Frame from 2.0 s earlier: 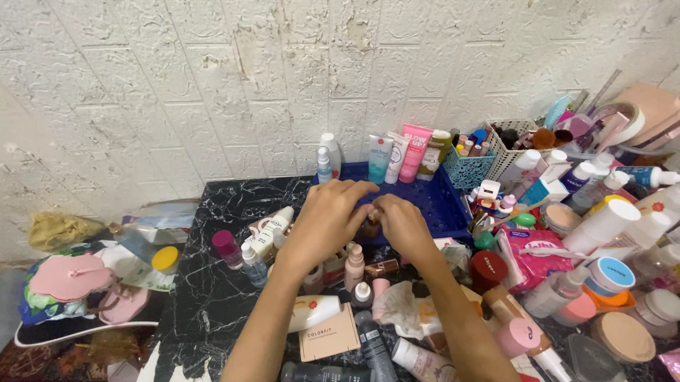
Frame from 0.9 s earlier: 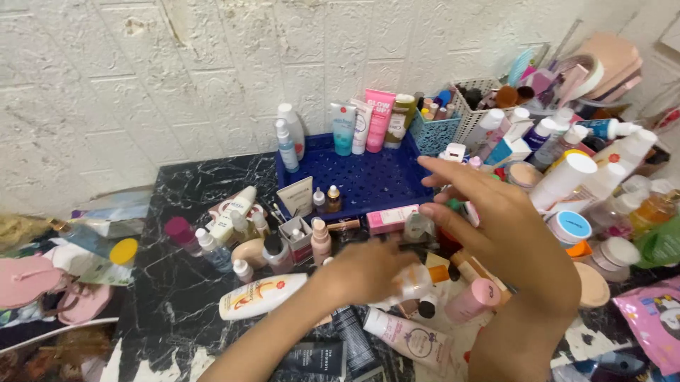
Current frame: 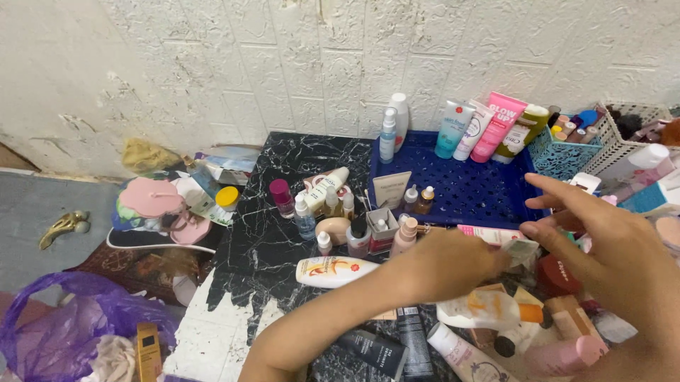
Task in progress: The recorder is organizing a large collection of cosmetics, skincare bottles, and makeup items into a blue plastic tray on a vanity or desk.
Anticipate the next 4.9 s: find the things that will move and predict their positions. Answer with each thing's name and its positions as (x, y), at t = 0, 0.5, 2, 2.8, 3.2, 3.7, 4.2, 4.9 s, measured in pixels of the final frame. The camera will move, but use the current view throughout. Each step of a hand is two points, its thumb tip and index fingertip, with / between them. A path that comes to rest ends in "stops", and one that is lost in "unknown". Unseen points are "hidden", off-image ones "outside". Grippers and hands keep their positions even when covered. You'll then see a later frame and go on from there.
small white and pale blue tube: (520, 255) (520, 255) (519, 242) (514, 154) (523, 149) (531, 145) stops
pink cylindrical bottle: (566, 355) (566, 355) (566, 355) (566, 355) (566, 355) (566, 355) (573, 307) (510, 142)
lotion bottle with orange cap: (486, 310) (486, 310) (492, 302) (504, 293) stops
left hand: (484, 269)/(486, 264) (430, 194)/(432, 190) (472, 288)/(494, 275) (488, 325)/(509, 287) (491, 322)/(511, 289) (475, 308)/(511, 287) stops
right hand: (531, 229)/(535, 176) (530, 229)/(537, 173) (529, 234)/(516, 220) (523, 144)/(525, 135) (540, 137)/(542, 135) (552, 301)/(563, 280) (561, 295)/(566, 256) (510, 138)/(524, 125)

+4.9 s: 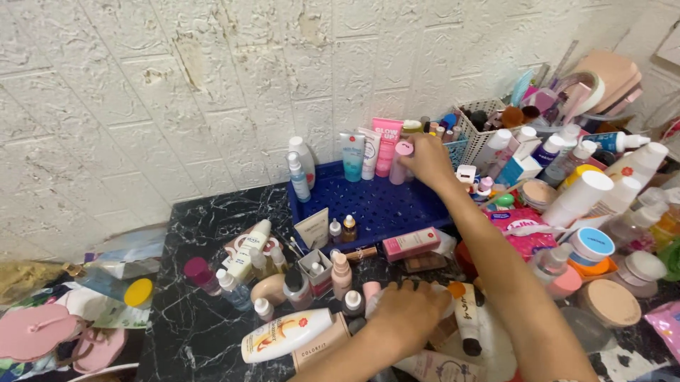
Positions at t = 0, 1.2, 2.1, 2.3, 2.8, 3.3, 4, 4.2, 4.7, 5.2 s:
amber spray bottle with white top: (537, 329) (537, 329) (515, 308) (511, 305) (522, 289) (349, 170) (423, 198) (427, 190) (420, 181) (422, 169)
left hand: (422, 322)/(442, 295) (418, 324)/(443, 294) (417, 326)/(442, 294) (417, 323)/(442, 292) (418, 322)/(440, 295) (426, 318)/(437, 302) (444, 329)/(447, 299) (428, 326)/(439, 303) (427, 321)/(441, 300) (420, 322)/(434, 288)
right hand: (401, 158)/(407, 144) (497, 292)/(508, 281) (508, 328)/(518, 291) (507, 331)/(516, 289) (526, 307)/(531, 274) (357, 178)/(363, 158) (428, 186)/(428, 173) (433, 190)/(435, 171) (422, 174)/(417, 154) (471, 311)/(478, 297)

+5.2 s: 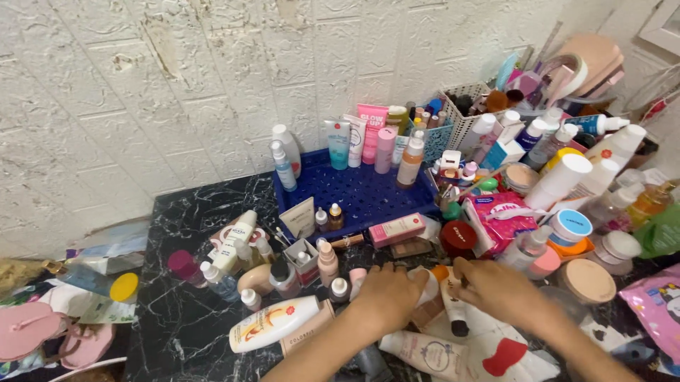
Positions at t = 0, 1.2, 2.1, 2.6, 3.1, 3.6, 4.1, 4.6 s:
cream tube with black cap: (454, 302) (366, 155) stops
lotion bottle with orange cap: (424, 284) (422, 284) (423, 242) (329, 146) (318, 159) (310, 150) stops
left hand: (406, 307)/(420, 274) (409, 303)/(418, 284) (424, 275)/(412, 224) (298, 177)/(287, 159) (259, 163)/(250, 148) (225, 159)/(227, 159) (160, 162)/(153, 143) (158, 162)/(153, 145)
right hand: (455, 295)/(462, 281) (373, 143)/(373, 142) (426, 232)/(423, 213) (331, 135)/(332, 119) (317, 148)/(315, 138) (292, 213)/(291, 196) (251, 215)/(242, 202) (246, 233)/(234, 228)

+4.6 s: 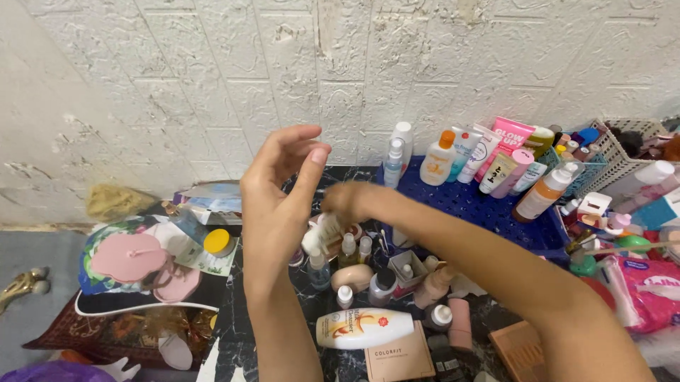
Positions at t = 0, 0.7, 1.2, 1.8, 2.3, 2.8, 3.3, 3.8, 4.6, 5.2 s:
white bottle with dark lettering: (322, 232) (412, 190) (470, 226) (544, 205) (548, 202) (551, 208) (539, 207) (593, 167) (556, 212) (556, 212)
pink rectangular carton: (527, 272) (527, 272) (527, 272) (527, 272) (527, 272) (527, 272) (527, 272) (527, 272) (527, 272) (512, 269)
left hand: (320, 153)/(316, 132) (330, 150)/(327, 133) (350, 157)/(347, 139) (364, 160)/(358, 144) (372, 162)/(366, 147) (376, 165)/(370, 147) (379, 167)/(373, 149) (381, 168)/(375, 149) stops
right hand: (339, 223)/(327, 215) (417, 197)/(412, 180) (474, 231)/(472, 211) (550, 200)/(546, 186) (556, 198)/(552, 181) (559, 201)/(564, 185) (534, 210)/(546, 191) (564, 178)/(568, 171) (562, 212)/(595, 183) (524, 273)/(517, 250)

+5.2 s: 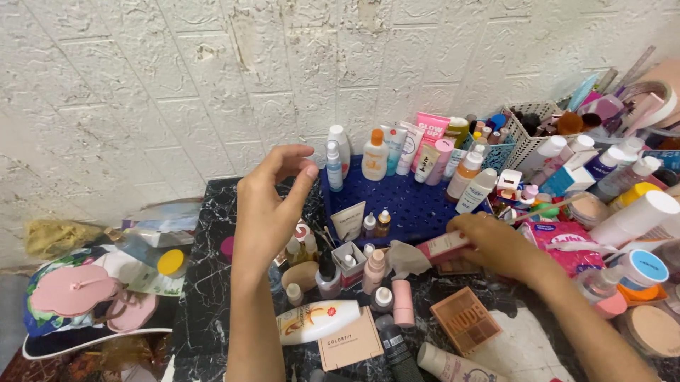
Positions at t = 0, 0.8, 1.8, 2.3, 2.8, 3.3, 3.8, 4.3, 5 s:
pink rectangular carton: (444, 246) (360, 170) stops
yellowish clear spray bottle: (294, 253) (294, 253) (294, 253) (294, 253) (294, 253) (297, 245) (341, 168) (346, 185) hidden
clear blue spray bottle: (274, 283) (274, 283) (274, 283) (274, 283) (274, 283) (274, 283) (274, 283) (265, 273) (329, 190)
left hand: (313, 169)/(307, 152) (307, 167)/(302, 149) (291, 166)/(287, 147) (249, 158)/(246, 143) (246, 159)/(243, 143) (238, 155)/(235, 138) (254, 240)/(244, 214) (263, 258)/(253, 248) (330, 178)/(324, 160)
right hand: (462, 250)/(454, 231) (365, 171)/(356, 154) (363, 161)/(361, 149) (285, 227)/(279, 222) (297, 248)/(279, 236) (303, 250)/(293, 236) (361, 150)/(361, 137) (346, 174)/(348, 162) (365, 178)/(362, 158)

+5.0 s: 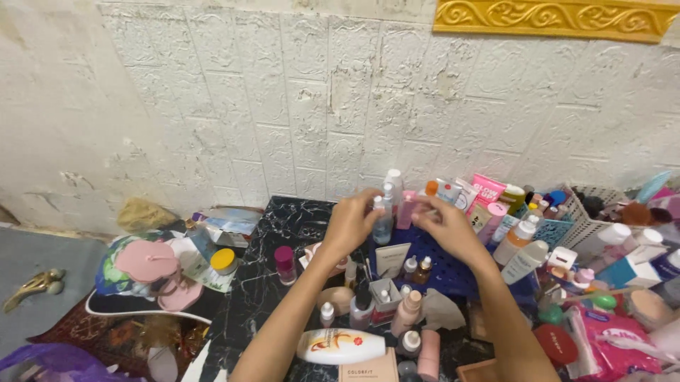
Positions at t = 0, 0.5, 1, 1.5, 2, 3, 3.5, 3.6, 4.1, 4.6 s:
clear blue spray bottle: (380, 222) (432, 230) (444, 264) stops
bottle with magenta cap: (285, 263) (285, 263) (285, 263) (289, 244) (428, 206) (458, 222) (479, 227) stops
peach dropper bottle: (406, 314) (406, 314) (406, 314) (406, 314) (406, 314) (406, 314) (409, 309) (410, 306) (504, 241) (496, 244)
left hand: (383, 212)/(381, 195) (434, 225)/(437, 202) (299, 245)/(299, 221) (296, 254)/(286, 236) (429, 221)/(431, 189) (453, 227)/(460, 206) (421, 264)/(418, 240) (402, 287)/(400, 256) (374, 312)/(371, 287) (371, 313)/(369, 286)
right hand: (415, 219)/(415, 200) (430, 240)/(436, 209) (442, 273)/(447, 253) (466, 256)/(466, 227) (505, 231)/(507, 209) (493, 238)/(496, 215) (407, 302)/(409, 293) (410, 300)/(411, 293) (504, 233)/(512, 223) (503, 228)/(511, 221)

